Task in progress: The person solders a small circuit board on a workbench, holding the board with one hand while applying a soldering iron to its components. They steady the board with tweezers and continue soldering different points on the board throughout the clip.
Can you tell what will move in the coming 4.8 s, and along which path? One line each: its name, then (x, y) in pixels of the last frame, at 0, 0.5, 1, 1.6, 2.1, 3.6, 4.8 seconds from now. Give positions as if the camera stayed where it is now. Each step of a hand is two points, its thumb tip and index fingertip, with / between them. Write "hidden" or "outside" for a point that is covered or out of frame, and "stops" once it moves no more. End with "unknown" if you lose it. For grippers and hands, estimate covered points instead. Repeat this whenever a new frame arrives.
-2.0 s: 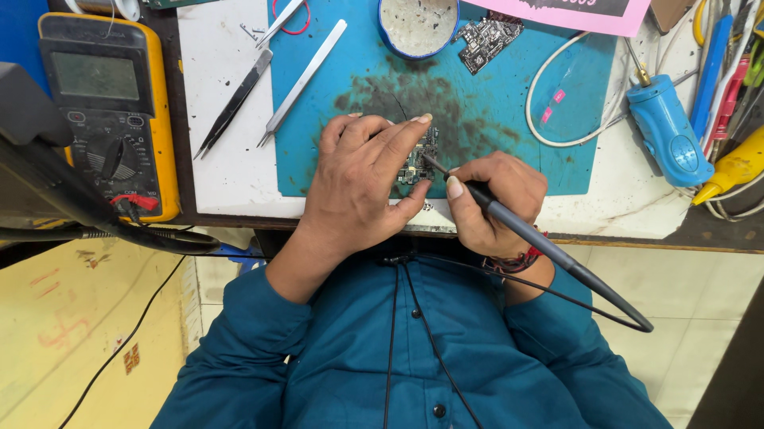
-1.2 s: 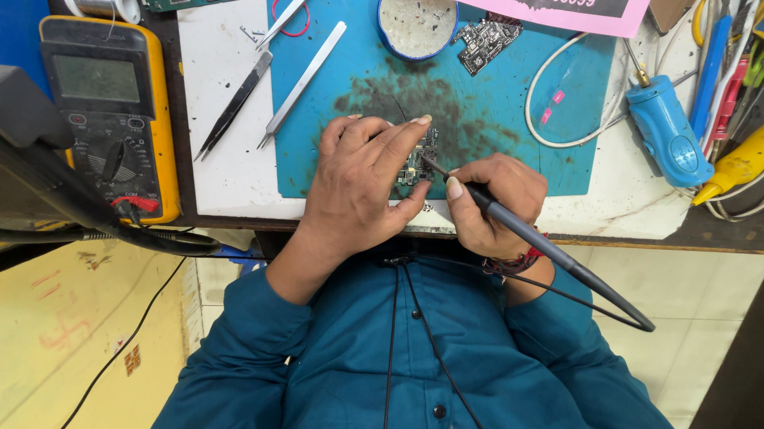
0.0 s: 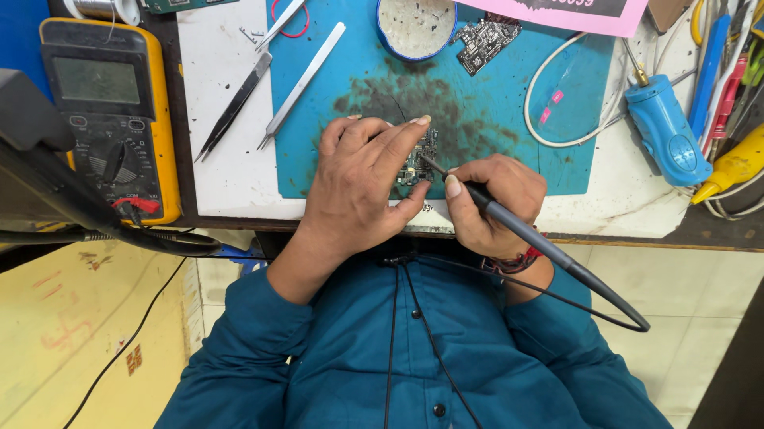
grey soldering iron: (509, 219) (510, 220) (511, 221) (509, 221) (525, 221) (508, 228) (509, 227)
right hand: (453, 176)/(461, 176) (451, 177)/(459, 178) (453, 179)/(460, 178) (452, 178)/(459, 178) (482, 168)/(502, 153) (451, 186)/(462, 182) (451, 183)/(463, 182)

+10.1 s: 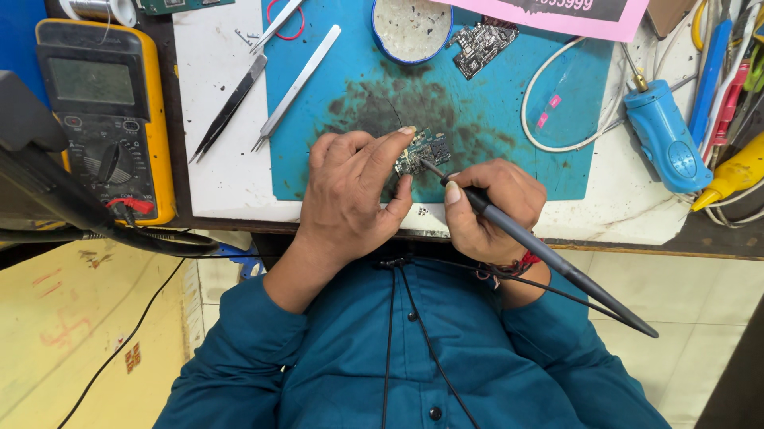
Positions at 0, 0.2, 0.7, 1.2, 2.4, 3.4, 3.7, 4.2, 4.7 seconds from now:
grey soldering iron: (510, 226) (510, 226) (508, 227) (502, 226) (488, 240) (487, 239) (495, 234) (494, 231) (492, 218)
right hand: (451, 182)/(460, 182) (451, 182)/(458, 181) (451, 182)/(459, 181) (450, 180)/(457, 179) (441, 190)/(454, 186) (442, 190)/(451, 187) (447, 184)/(457, 181) (445, 182)/(455, 179) (451, 167)/(463, 151)

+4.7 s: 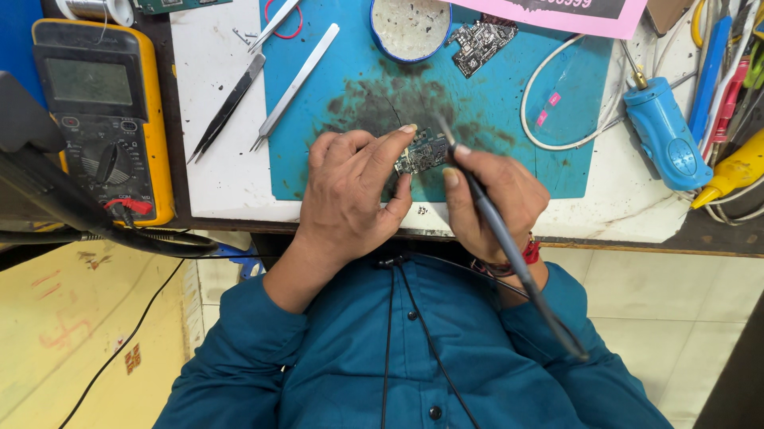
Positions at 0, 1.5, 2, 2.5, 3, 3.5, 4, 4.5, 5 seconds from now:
grey soldering iron: (492, 217) (515, 227) (508, 225) (509, 224) (524, 218) (514, 229) (507, 228) stops
left hand: (406, 178)/(410, 124) (419, 188)/(411, 120) stops
right hand: (451, 166)/(463, 150) (465, 188)/(473, 187) (460, 184)/(469, 185) (460, 182)/(467, 185) (493, 175)/(512, 159) (467, 188)/(474, 190) (461, 188)/(468, 190) stops

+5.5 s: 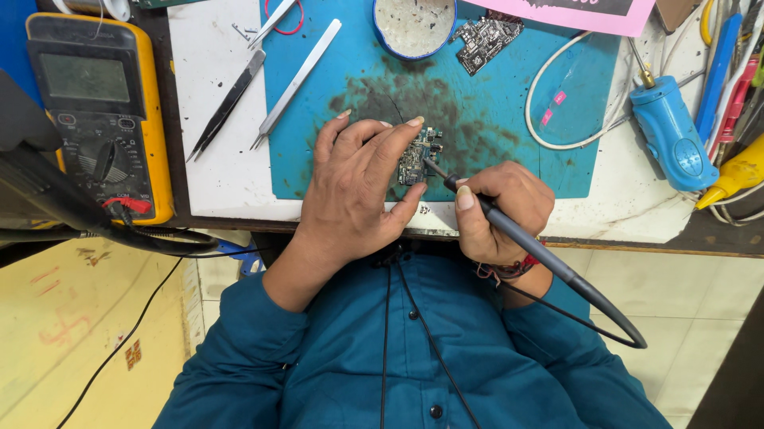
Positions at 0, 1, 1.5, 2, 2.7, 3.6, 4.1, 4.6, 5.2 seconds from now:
grey soldering iron: (511, 228) (509, 228) (509, 228) (511, 228) (509, 229) (512, 226) (511, 227) (526, 225) (533, 219)
left hand: (421, 188)/(415, 119) (421, 187)/(415, 120) (421, 186)/(416, 119) (420, 186)/(415, 119) (420, 186)/(415, 120) (420, 187)/(415, 120) (421, 188)/(415, 119) (424, 188)/(410, 118) (406, 179)/(414, 130)
right hand: (462, 184)/(469, 188) (462, 186)/(470, 189) (461, 185)/(470, 189) (462, 185)/(469, 188) (462, 185)/(470, 189) (464, 183)/(471, 188) (463, 183)/(470, 189) (488, 180)/(492, 175) (501, 176)/(504, 169)

